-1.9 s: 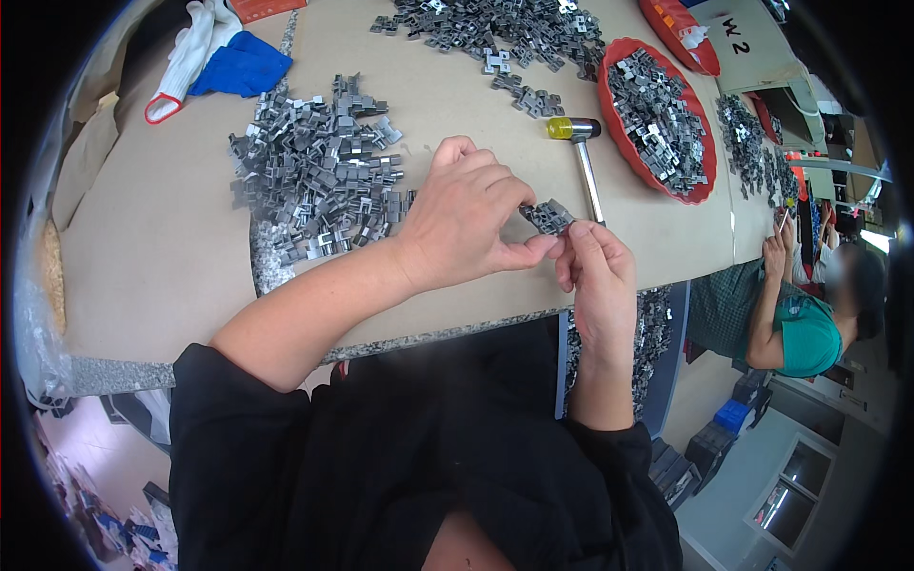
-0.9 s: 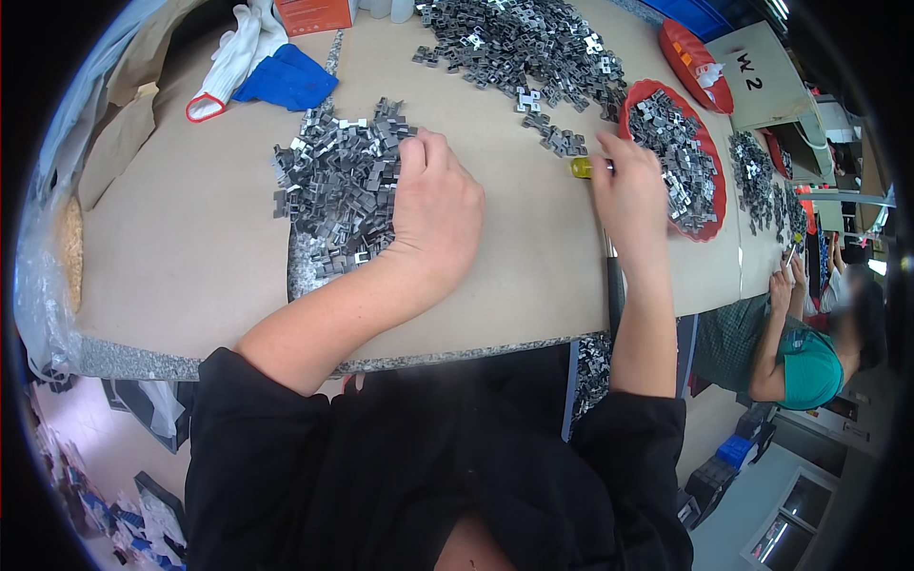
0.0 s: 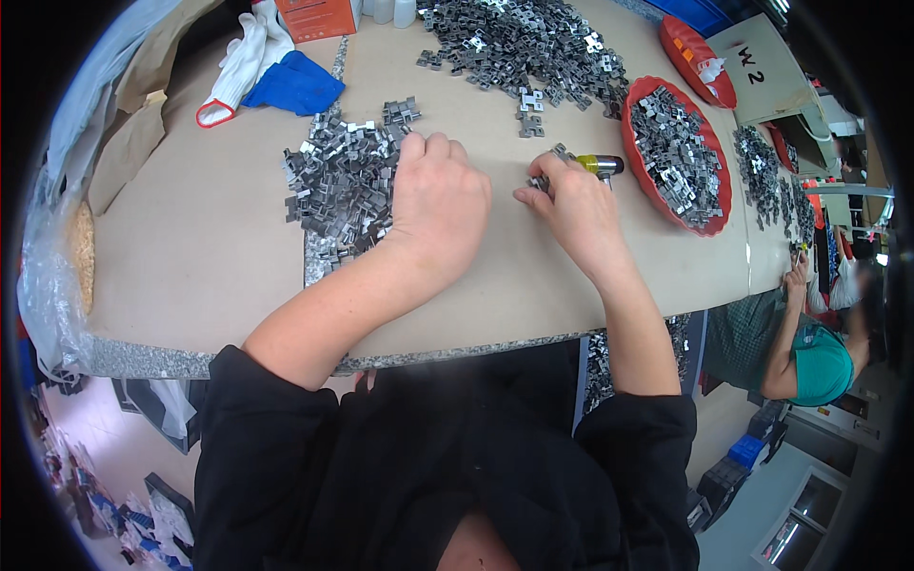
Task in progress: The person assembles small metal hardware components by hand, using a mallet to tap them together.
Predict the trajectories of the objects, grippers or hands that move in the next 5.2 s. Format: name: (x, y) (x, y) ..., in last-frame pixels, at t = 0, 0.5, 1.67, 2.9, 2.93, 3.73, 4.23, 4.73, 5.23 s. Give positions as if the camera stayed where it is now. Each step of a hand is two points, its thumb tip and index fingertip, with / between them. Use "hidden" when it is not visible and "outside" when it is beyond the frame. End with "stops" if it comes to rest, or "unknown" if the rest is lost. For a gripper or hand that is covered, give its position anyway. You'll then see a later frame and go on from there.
flat metal hinge plate: (540, 183) (574, 211) (565, 240) stops
bent metal hinge bracket: hidden (534, 191) (549, 228) (554, 226) (559, 222) stops
left hand: (455, 194)/(456, 189) (518, 197)/(513, 189) (545, 216)/(544, 226) (556, 232)/(551, 227) (557, 228)/(551, 228) (567, 242)/(544, 259) (560, 227)/(546, 256) stops
right hand: (535, 195)/(546, 180) (581, 205)/(570, 193) (575, 238)/(569, 221) (569, 233)/(558, 237) (572, 230)/(560, 234) (569, 240)/(563, 241) (570, 233)/(559, 235) (560, 248)/(556, 241) (572, 232)/(560, 240)

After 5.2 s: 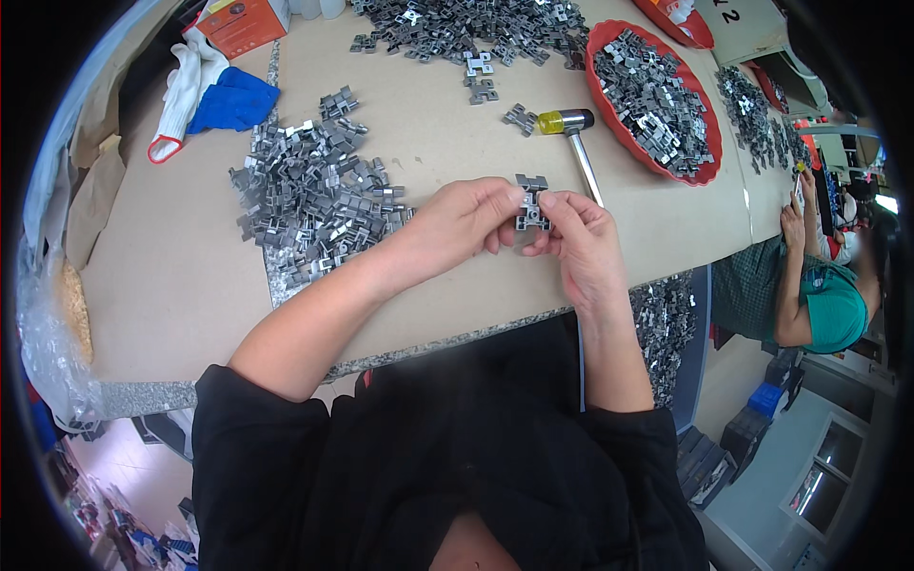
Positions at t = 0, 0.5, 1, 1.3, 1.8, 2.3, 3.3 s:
mallet with yellow and black head: (591, 186) (591, 186) (591, 186) (591, 186) (601, 213) (560, 243) (601, 201)
flat metal hinge plate: (531, 216) (524, 219) (526, 199) (502, 183) stops
bent metal hinge bracket: (531, 187) (528, 189) (536, 175) (515, 168) (511, 176) (512, 176) (519, 175)
left hand: (526, 195)/(517, 229) (523, 190)/(516, 227) (534, 215)/(514, 190) (511, 208)/(496, 168) (497, 209)/(493, 172) (499, 200)/(486, 164) (498, 204)/(483, 176)
right hand: (544, 197)/(533, 208) (542, 201)/(534, 208) (555, 190)/(539, 197) (558, 204)/(561, 206) (617, 283)/(610, 292) (595, 322)/(595, 311) (617, 272)/(626, 261)

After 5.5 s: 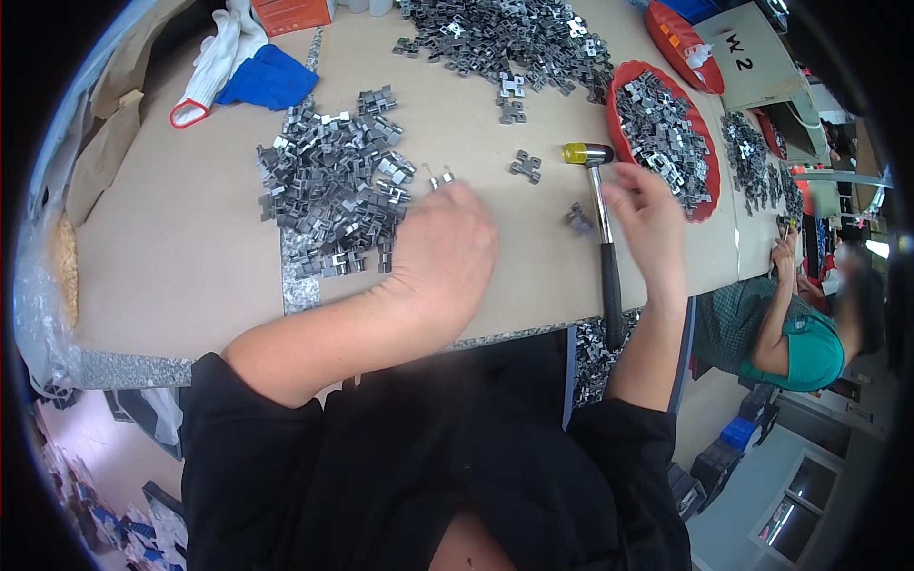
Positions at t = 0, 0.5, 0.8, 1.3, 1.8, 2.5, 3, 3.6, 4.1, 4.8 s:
flat metal hinge plate: (577, 220) (593, 205) hidden hidden hidden hidden hidden hidden hidden hidden
bent metal hinge bracket: (581, 216) (601, 209) hidden hidden hidden hidden hidden hidden hidden hidden
flat metal hinge plate: (526, 166) (526, 166) (526, 166) (526, 166) (537, 180) (568, 218) (563, 230) (555, 241) (548, 243) (536, 249)
bent metal hinge bracket: hidden hidden hidden hidden (519, 192) (539, 223) (540, 208) (532, 226) (529, 228) (520, 225)
left hand: (449, 236)/(453, 217) (443, 239)/(445, 228) (462, 234)/(465, 224) (471, 230)/(473, 221) (518, 193)/(521, 177) (529, 225)/(534, 208) (534, 209)/(544, 203) (529, 223)/(532, 223) (529, 223)/(528, 228) (528, 238)/(529, 228)
right hand: (614, 188)/(624, 175) (585, 211)/(593, 195) (647, 144)/(673, 123) (686, 96)/(697, 96) (526, 195)/(532, 162) (569, 216)/(557, 197) (569, 222)/(560, 211) (555, 238)/(552, 224) (548, 237)/(544, 229) (544, 237)/(539, 236)

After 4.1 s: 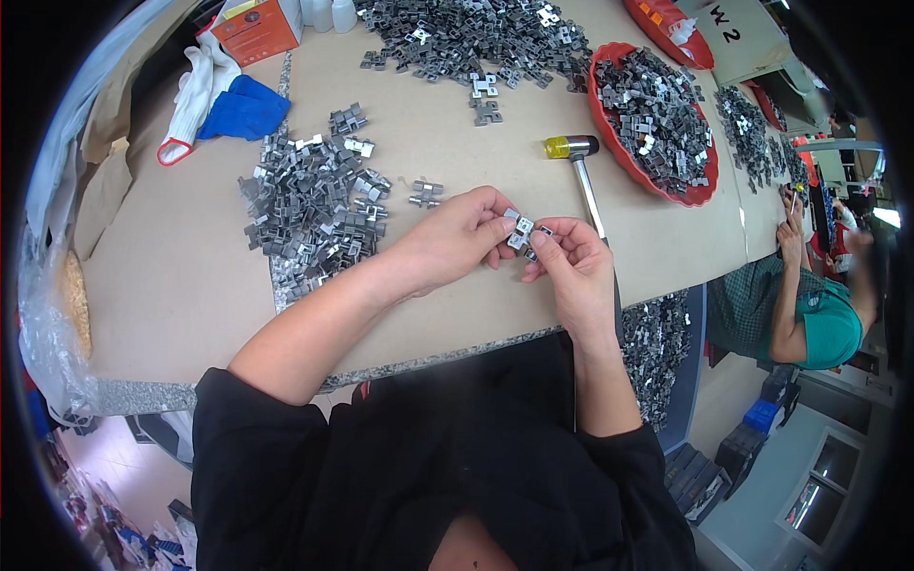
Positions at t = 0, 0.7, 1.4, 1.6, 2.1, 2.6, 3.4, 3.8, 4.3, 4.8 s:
mallet with yellow and black head: (594, 211) (594, 211) (594, 211) (594, 211) (594, 211) (594, 211) (594, 211) (594, 211) (592, 212) (585, 256)
flat metal hinge plate: (534, 244) (522, 251) (529, 245) (528, 248) (523, 247) (528, 235) (529, 219) (506, 208) (499, 211) (494, 206)
bent metal hinge bracket: (518, 228) (509, 226) (522, 217) (523, 218) (522, 217) (531, 205) (541, 195) (521, 191) (514, 201) (514, 198)
left hand: (517, 224)/(518, 228) (518, 239)/(519, 228) (525, 235)/(504, 251) (527, 238)/(507, 255) (525, 238)/(505, 253) (529, 229)/(516, 230) (536, 239)/(517, 225) (508, 236)/(496, 197) (494, 233)/(491, 194) (495, 223)/(485, 194)
right hand: (538, 236)/(535, 228) (534, 236)/(530, 235) (545, 223)/(536, 230) (535, 227)/(529, 238) (534, 227)/(529, 236) (549, 217)/(538, 225) (548, 216)/(536, 214) (531, 209)/(518, 215) (579, 242)/(604, 226) (607, 321)/(600, 314)

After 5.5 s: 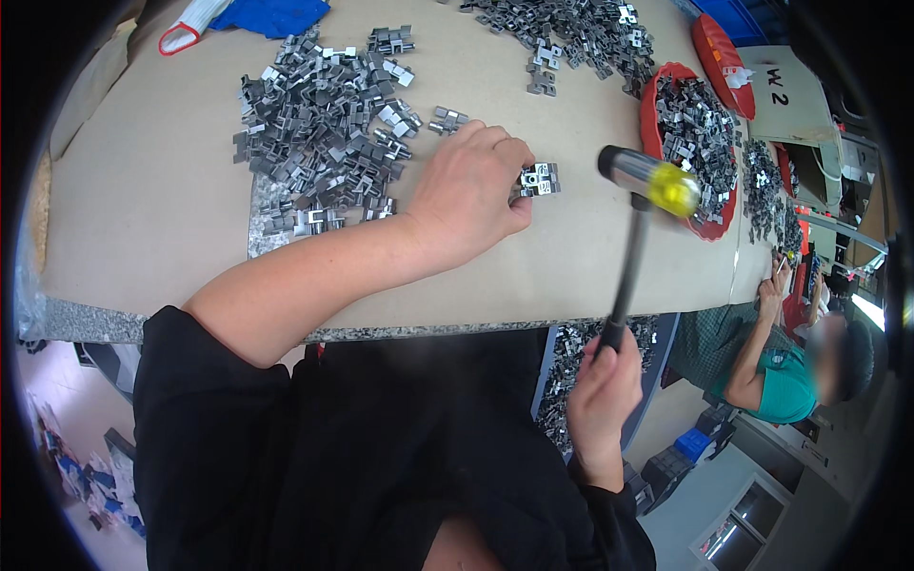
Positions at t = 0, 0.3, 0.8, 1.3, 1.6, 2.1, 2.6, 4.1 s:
mallet with yellow and black head: (630, 268) (615, 254) (612, 232) (625, 216) stops
flat metal hinge plate: (530, 181) (528, 183) (531, 183) (563, 220) (570, 227) (567, 225) (715, 184) hidden
bent metal hinge bracket: (548, 177) (546, 179) (549, 183) (578, 212) (585, 215) (583, 216) (726, 185) hidden
bent metal hinge bracket: (448, 121) (448, 121) (448, 121) (448, 121) (448, 121) (448, 121) (448, 121) (560, 195)
flat metal hinge plate: (541, 83) (541, 83) (541, 83) (541, 83) (541, 83) (541, 83) (541, 83) (590, 184)
left hand: (518, 201)/(521, 168) (518, 203)/(522, 168) (524, 204)/(521, 173) (537, 234)/(550, 204) (537, 245)/(562, 217) (537, 244)/(557, 214) (517, 195)/(536, 165) (543, 194)/(555, 200)
right hand: (595, 345)/(602, 324) (598, 334)/(605, 314) (600, 292)/(617, 282) (587, 238)/(564, 234) (592, 241)/(569, 244) (596, 240)/(574, 237) (715, 186)/(719, 186) (593, 198)/(583, 185)

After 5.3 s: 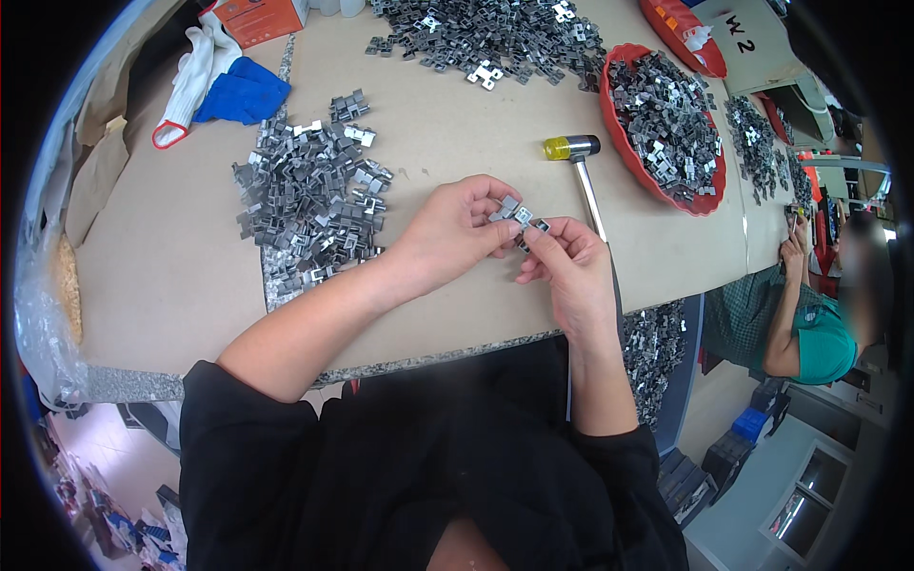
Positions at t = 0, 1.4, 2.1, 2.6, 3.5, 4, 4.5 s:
mallet with yellow and black head: (594, 211) (594, 211) (604, 220) (557, 245) (608, 221) (598, 192) (601, 204)
bent metal hinge bracket: (511, 213) (538, 207) (506, 180) (502, 183) (505, 180) hidden hidden
flat metal hinge plate: (533, 234) (532, 238) (488, 187) (486, 191) (490, 188) hidden hidden
left hand: (519, 226)/(526, 205) (540, 230)/(521, 244) (487, 210)/(485, 165) (490, 208)/(484, 139) (493, 209)/(492, 131) unknown
right hand: (539, 229)/(532, 229) (552, 221)/(539, 228) (605, 269)/(630, 265) (577, 312)/(583, 301) (607, 292)/(612, 285) (594, 217)/(605, 212) (697, 126)/(713, 127)

